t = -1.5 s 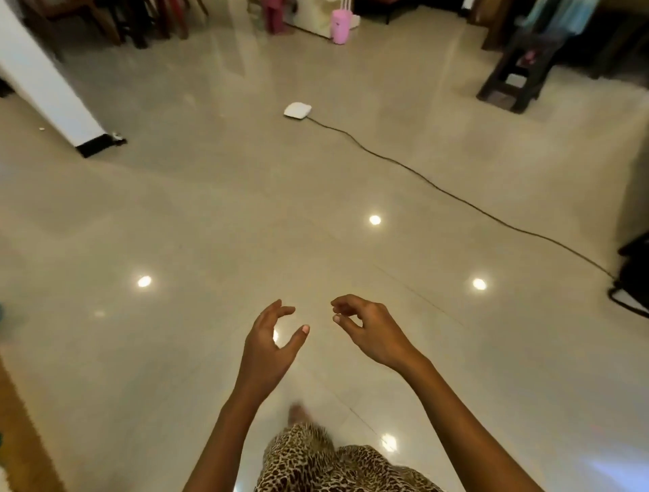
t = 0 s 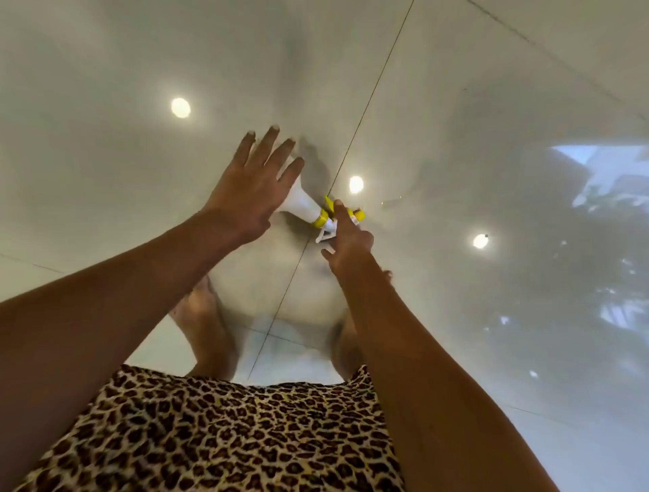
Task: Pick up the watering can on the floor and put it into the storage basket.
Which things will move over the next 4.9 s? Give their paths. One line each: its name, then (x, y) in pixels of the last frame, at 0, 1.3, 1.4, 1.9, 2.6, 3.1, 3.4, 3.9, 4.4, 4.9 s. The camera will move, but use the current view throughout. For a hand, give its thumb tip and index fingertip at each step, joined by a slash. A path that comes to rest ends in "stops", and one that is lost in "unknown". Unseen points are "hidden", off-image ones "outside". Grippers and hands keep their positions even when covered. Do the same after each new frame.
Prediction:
white spray bottle with yellow nozzle: (302, 203) hidden hidden hidden hidden hidden hidden hidden outside outside

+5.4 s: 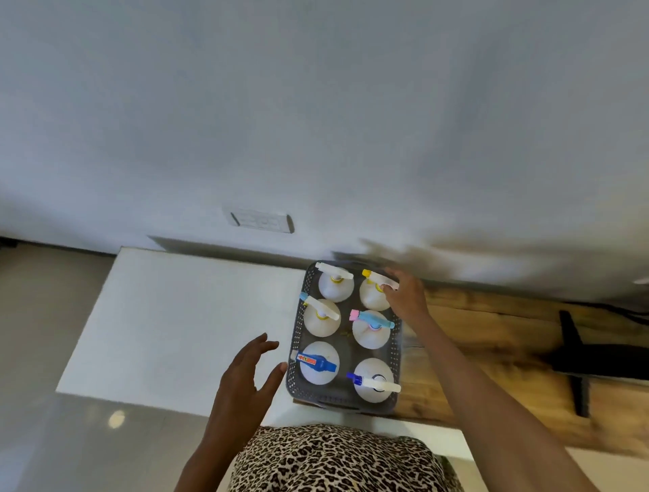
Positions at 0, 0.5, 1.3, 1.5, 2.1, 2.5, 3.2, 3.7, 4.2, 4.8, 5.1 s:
white spray bottle with yellow nozzle: (376, 290) (367, 288) (378, 290) (378, 290) (354, 286) (307, 284) (173, 329) (131, 328) (129, 312) (136, 310) (136, 309)
gray plastic storage basket with spray bottles: (346, 338) (346, 338) (346, 327) (346, 327) (334, 334) (311, 341) (220, 375) (181, 365) (179, 344) (185, 340) (186, 335)
left hand: (285, 364)/(281, 340) (308, 289)/(312, 274) (371, 248)/(357, 262) (368, 250)/(359, 261) (333, 240)/(327, 274) (266, 252)/(276, 285) (86, 341)/(131, 361) (28, 344)/(88, 361) (26, 328)/(86, 343) (27, 332)/(85, 342) (7, 381)/(52, 387)
right hand: (385, 286)/(388, 271) (395, 400)/(397, 398) (340, 397)/(341, 398) (340, 400)/(345, 401) (351, 404)/(359, 410) (361, 399)/(362, 398) (275, 403)/(281, 393) (225, 393)/(228, 379) (209, 363)/(218, 351) (209, 365)/(218, 353) (204, 408)/(213, 399)

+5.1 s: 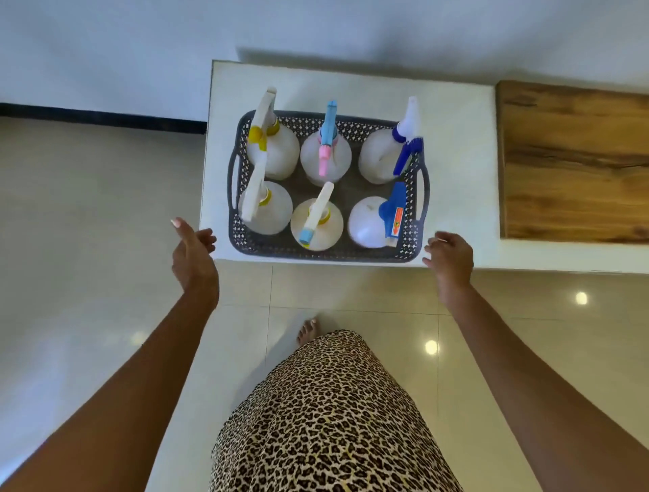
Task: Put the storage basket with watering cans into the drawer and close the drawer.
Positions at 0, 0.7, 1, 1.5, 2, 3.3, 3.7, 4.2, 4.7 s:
white cabinet drawer: hidden (345, 274) (345, 274) (339, 258) (339, 257) (354, 296) (350, 288) (350, 299) (345, 325)
left hand: (172, 223)/(218, 237) (257, 315)/(291, 313) (267, 279)/(294, 282) (273, 260)/(296, 262) (276, 265)/(298, 270) (339, 352)/(329, 321) (319, 324)/(304, 281) (321, 366)/(303, 309) (315, 424)/(301, 367)
right hand: (433, 243)/(432, 235) (380, 307)/(360, 311) (376, 281)/(350, 281) (383, 263)/(351, 259) (384, 271)/(352, 266) (371, 347)/(374, 332) (357, 312)/(370, 281) (360, 339)/(371, 309) (357, 400)/(368, 367)

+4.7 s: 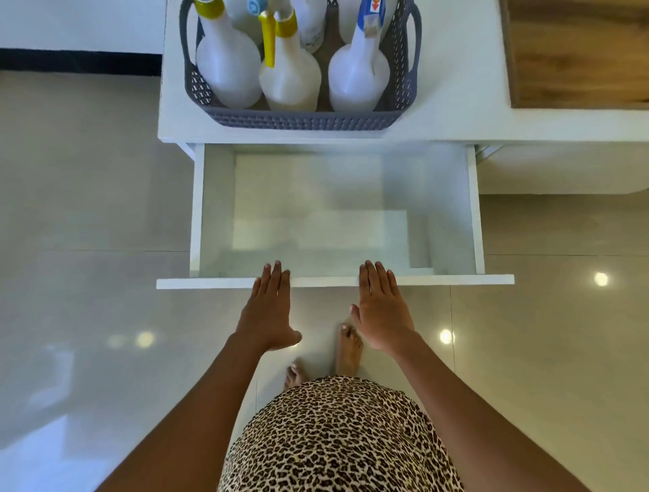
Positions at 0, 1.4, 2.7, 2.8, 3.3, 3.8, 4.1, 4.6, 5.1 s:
white spray bottle with yellow nozzle: (241, 20) (241, 20) outside outside (234, 47) (262, 184) (274, 202) (288, 206) (291, 205)
gray plastic storage basket with spray bottles: (301, 59) (301, 59) (304, 38) (305, 39) (311, 123) (328, 240) (329, 245) (331, 235) (332, 233)
white cabinet drawer: (335, 218) (338, 247) (335, 271) stops
left hand: (304, 330)/(285, 265) (307, 320)/(279, 274) (188, 56)/(177, 47) (186, 61)/(180, 53) (184, 162)/(200, 157) (216, 257)/(223, 250) (231, 265)/(241, 262) (254, 256)/(262, 256) (261, 260)/(266, 257)
right hand: (352, 299)/(365, 263) (347, 326)/(362, 311) (409, 44)/(408, 32) (411, 45)/(409, 33) (430, 132)/(427, 118) (429, 251)/(431, 244) (417, 259)/(419, 255) (404, 250)/(400, 248) (407, 249)/(400, 250)

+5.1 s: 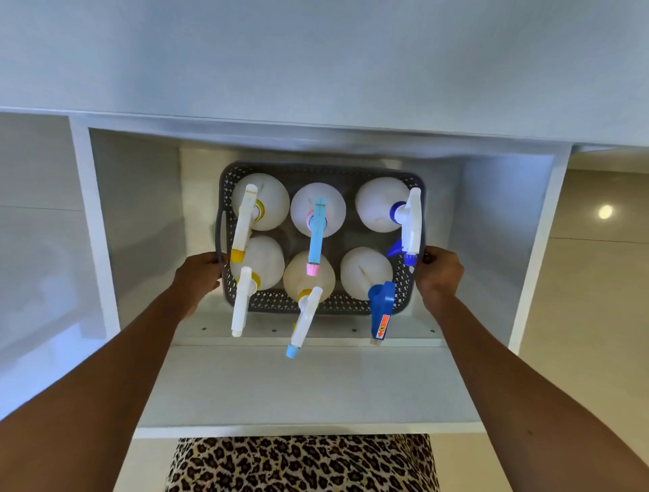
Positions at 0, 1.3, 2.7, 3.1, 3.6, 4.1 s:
white spray bottle with yellow nozzle: (260, 204) (251, 267) (251, 267) hidden hidden hidden
gray plastic storage basket with spray bottles: (320, 238) (325, 148) (325, 148) (325, 148) hidden hidden
white cabinet drawer: (320, 284) (327, 311) (324, 221) (324, 189) (320, 159) (319, 166)
left hand: (221, 267)/(229, 258) (279, 460)/(258, 409) (272, 329)/(254, 270) (269, 269)/(250, 196) (264, 223)/(243, 135) (243, 185)/(216, 83)
right hand: (422, 260)/(413, 262) (316, 460)/(350, 407) (303, 336)/(352, 272) (304, 271)/(358, 195) (298, 220)/(357, 136) (333, 201)/(382, 93)

